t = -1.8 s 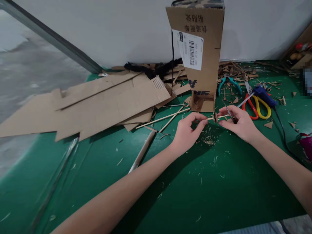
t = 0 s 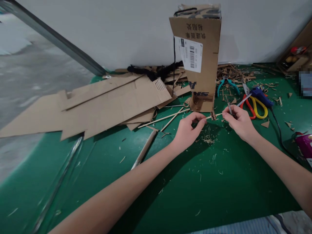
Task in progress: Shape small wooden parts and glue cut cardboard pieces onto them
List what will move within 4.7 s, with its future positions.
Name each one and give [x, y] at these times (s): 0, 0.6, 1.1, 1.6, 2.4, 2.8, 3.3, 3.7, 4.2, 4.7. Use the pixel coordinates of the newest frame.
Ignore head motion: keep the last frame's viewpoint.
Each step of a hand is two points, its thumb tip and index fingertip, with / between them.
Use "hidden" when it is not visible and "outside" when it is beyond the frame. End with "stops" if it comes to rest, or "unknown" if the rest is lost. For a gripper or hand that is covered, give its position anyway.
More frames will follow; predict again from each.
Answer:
wooden stick with cardboard disc: [213, 116] [210, 122] [209, 123] [205, 121] [204, 121] [206, 123] [206, 124] [206, 124] [202, 123] [203, 123]
metal utility knife: [230, 109] [219, 116] [219, 113] [219, 126] [214, 126] [214, 127] [215, 127] [218, 128] [215, 127] [215, 128]
left hand: [204, 120]/[205, 120] [212, 126]/[212, 123] [206, 121]/[206, 123] [200, 117]/[202, 120] [200, 117]/[200, 121] [202, 118]/[202, 121] [202, 118]/[202, 123] [202, 118]/[202, 123] [199, 117]/[199, 122] [199, 116]/[199, 123]
right hand: [223, 114]/[224, 116] [213, 122]/[214, 124] [217, 119]/[215, 121] [217, 126]/[223, 127] [215, 126]/[222, 127] [214, 127]/[222, 128] [215, 128]/[222, 129] [217, 129]/[225, 130] [215, 128]/[220, 127] [215, 128]/[219, 128]

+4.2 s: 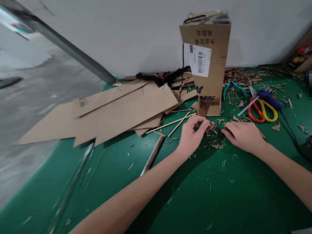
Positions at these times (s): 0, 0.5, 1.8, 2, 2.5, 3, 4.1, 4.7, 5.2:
metal utility knife: [224, 131] [224, 131] [220, 131] [220, 131] [222, 132] [222, 135] stops
left hand: [208, 120]/[208, 126] [208, 120]/[209, 126] [206, 120]/[205, 126] [207, 120]/[206, 126] [208, 120]/[210, 125] [212, 123]/[213, 129] [212, 124]/[214, 127] stops
right hand: [224, 131]/[228, 130] [224, 132]/[228, 131] [222, 132]/[227, 133] [223, 132]/[228, 133] [224, 132]/[228, 133] [222, 136]/[231, 136] [222, 135]/[231, 135] [222, 136]/[231, 137] [223, 138]/[232, 138]

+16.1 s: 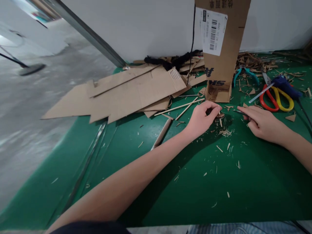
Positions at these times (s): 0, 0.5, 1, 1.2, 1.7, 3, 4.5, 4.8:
metal utility knife: [242, 113] [246, 108] [244, 104] [241, 105] [241, 106] [227, 121] [226, 122] [227, 126]
right hand: [248, 121]/[235, 109] [253, 113]/[239, 103] [249, 111]/[244, 91] [248, 111]/[240, 97] [246, 111]/[239, 104] [235, 122]/[236, 122] [244, 124]/[236, 125] [242, 127]/[238, 130]

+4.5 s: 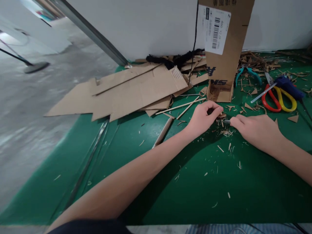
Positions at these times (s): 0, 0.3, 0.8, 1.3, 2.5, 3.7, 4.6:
right hand: [246, 124]/[237, 125] [244, 127]/[239, 130] [238, 120]/[241, 125] [239, 126]/[240, 129] [248, 125]/[238, 127] [244, 123]/[238, 126] [236, 124]/[244, 128]

